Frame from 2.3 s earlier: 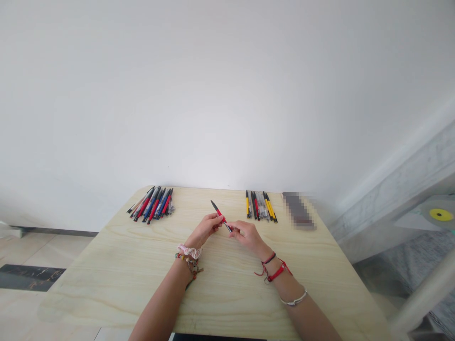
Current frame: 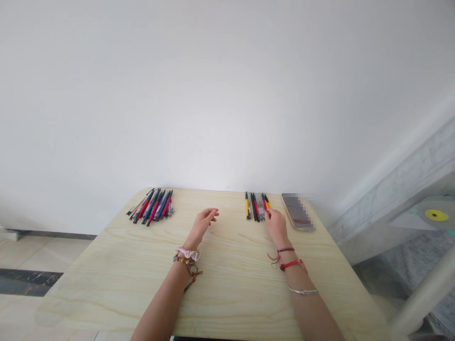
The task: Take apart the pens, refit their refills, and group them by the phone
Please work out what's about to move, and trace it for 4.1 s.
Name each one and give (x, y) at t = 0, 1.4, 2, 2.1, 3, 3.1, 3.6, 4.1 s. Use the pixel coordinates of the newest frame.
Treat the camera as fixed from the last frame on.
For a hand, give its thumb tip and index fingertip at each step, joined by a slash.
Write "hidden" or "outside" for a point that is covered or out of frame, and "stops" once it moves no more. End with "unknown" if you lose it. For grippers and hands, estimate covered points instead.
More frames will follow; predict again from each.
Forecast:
red pen barrel: (167, 207) (167, 207) (167, 205) (167, 205) (192, 202) (207, 205) (225, 216) (225, 215)
black pen grip and tip: (171, 195) (171, 195) (171, 194) (171, 194) (208, 194) (225, 199) (246, 214) (245, 215)
left hand: (217, 210)/(219, 210) (174, 214)/(169, 215) (176, 212)/(171, 211) (175, 213)/(174, 211) (184, 205)/(185, 204) (197, 205)/(199, 206) (218, 216)/(219, 216) (217, 213)/(218, 214)
right hand: (267, 211)/(264, 211) (244, 221)/(238, 220) (243, 221)/(238, 221) (243, 221)/(238, 221) (243, 221)/(238, 221) (242, 221)/(238, 222) (250, 209)/(247, 218) (249, 210)/(250, 217)

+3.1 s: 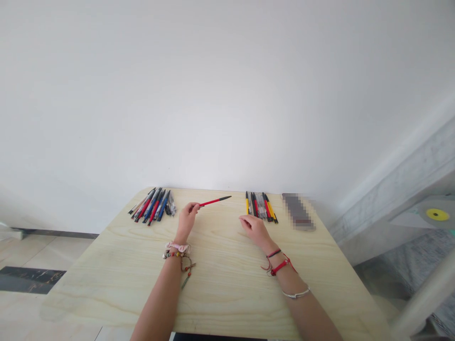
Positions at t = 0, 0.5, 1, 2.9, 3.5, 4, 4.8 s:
red pen barrel: (207, 204) (225, 215) (224, 214) (232, 222) (230, 232) (224, 224) (222, 223)
black pen grip and tip: (225, 198) (246, 213) (245, 214) (248, 216) (248, 222) (242, 219) (240, 218)
left hand: (197, 204)/(199, 205) (218, 215)/(219, 215) (217, 212)/(218, 213) (228, 224)/(230, 228) (228, 232)/(227, 240) (220, 223)/(223, 230) (217, 221)/(220, 229)
right hand: (242, 220)/(238, 221) (250, 208)/(247, 217) (249, 209)/(249, 216) (248, 207)/(256, 222) (250, 212)/(254, 227) (243, 218)/(240, 219) (242, 218)/(243, 217)

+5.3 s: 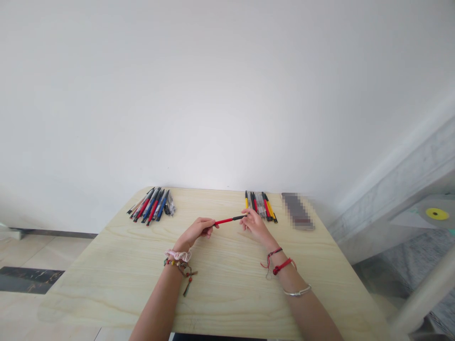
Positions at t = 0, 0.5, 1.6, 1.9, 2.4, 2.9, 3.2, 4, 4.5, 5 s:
red pen barrel: (221, 222) (222, 222) (204, 206) (213, 207) (216, 207) (204, 204) (208, 205) (204, 205) (215, 212) (218, 217)
black pen grip and tip: (240, 217) (241, 218) (249, 209) (242, 215) (240, 216) (249, 210) (244, 212) (248, 216) (243, 221) (239, 225)
thin pen refill: hidden hidden (239, 207) (232, 215) (229, 217) (221, 208) (225, 211) (221, 210) (226, 217) (226, 218)
left hand: (216, 220)/(219, 228) (218, 221)/(219, 226) (203, 209)/(206, 209) (211, 211)/(213, 209) (219, 217)/(220, 218) (208, 211)/(208, 213) (211, 212)/(212, 214) (209, 213)/(210, 214) (215, 221)/(216, 223) (217, 222)/(217, 224)
right hand: (242, 217)/(242, 215) (244, 215)/(244, 216) (250, 210)/(252, 209) (245, 213)/(247, 213) (243, 215)/(245, 215) (252, 209)/(253, 208) (247, 212)/(244, 211) (246, 211)/(247, 215) (240, 216)/(240, 219) (238, 225)/(238, 224)

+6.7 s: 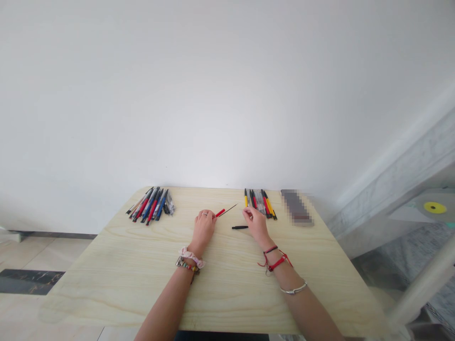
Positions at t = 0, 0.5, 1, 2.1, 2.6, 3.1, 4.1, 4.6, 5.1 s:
thin pen refill: (227, 211) (228, 212) (231, 212) (232, 213) (232, 213) (231, 213) (239, 216) (246, 210) (244, 212)
left hand: (215, 217)/(215, 218) (214, 214)/(218, 214) (214, 214)/(218, 215) (215, 214)/(218, 215) (214, 214)/(218, 216) (213, 214)/(217, 215) (224, 220)/(225, 216) (214, 217)/(214, 217) (216, 218)/(221, 215)

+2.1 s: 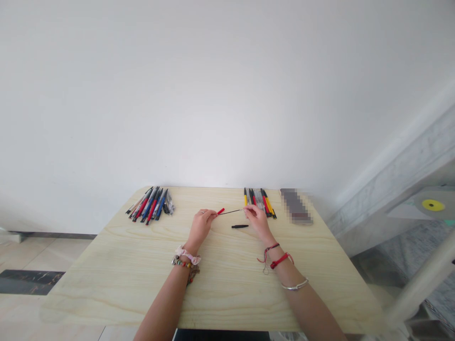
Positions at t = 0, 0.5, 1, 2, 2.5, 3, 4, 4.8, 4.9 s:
red pen barrel: (218, 213) (218, 213) (217, 214) (219, 213) (217, 216) (221, 214) (227, 217) stops
thin pen refill: (231, 212) (231, 212) (230, 212) (238, 215) (245, 209) (243, 211) (240, 214) stops
left hand: (214, 214)/(217, 214) (214, 213)/(217, 215) (213, 213)/(217, 214) (224, 219)/(225, 215) (213, 217)/(214, 216) (216, 217)/(220, 214) (222, 217)/(226, 216) stops
right hand: (245, 210)/(244, 209) (245, 210)/(244, 209) (246, 208)/(245, 208) (239, 212)/(239, 213) (246, 207)/(246, 206) (244, 208)/(244, 208) (237, 215)/(237, 214) stops

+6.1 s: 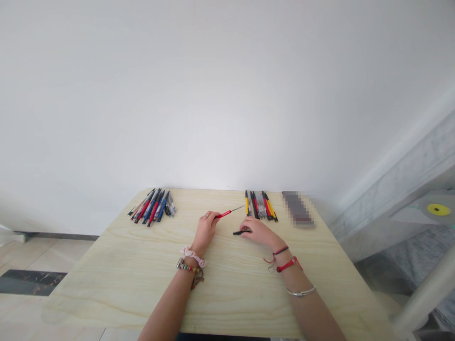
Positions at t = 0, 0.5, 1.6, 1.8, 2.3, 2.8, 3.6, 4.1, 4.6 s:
red pen barrel: (223, 215) (222, 216) (226, 219) (227, 220) (228, 220) stops
black pen grip and tip: (241, 232) (261, 207) (250, 213) (244, 216) stops
left hand: (218, 217)/(222, 215) (218, 217)/(222, 216) (220, 219)/(225, 218) (221, 220)/(226, 218) (222, 221)/(227, 220) (221, 222)/(227, 220) (222, 222)/(227, 221) stops
right hand: (241, 232)/(240, 232) (257, 208)/(257, 205) (248, 215)/(247, 211) (243, 218)/(242, 214) (243, 220)/(242, 215) stops

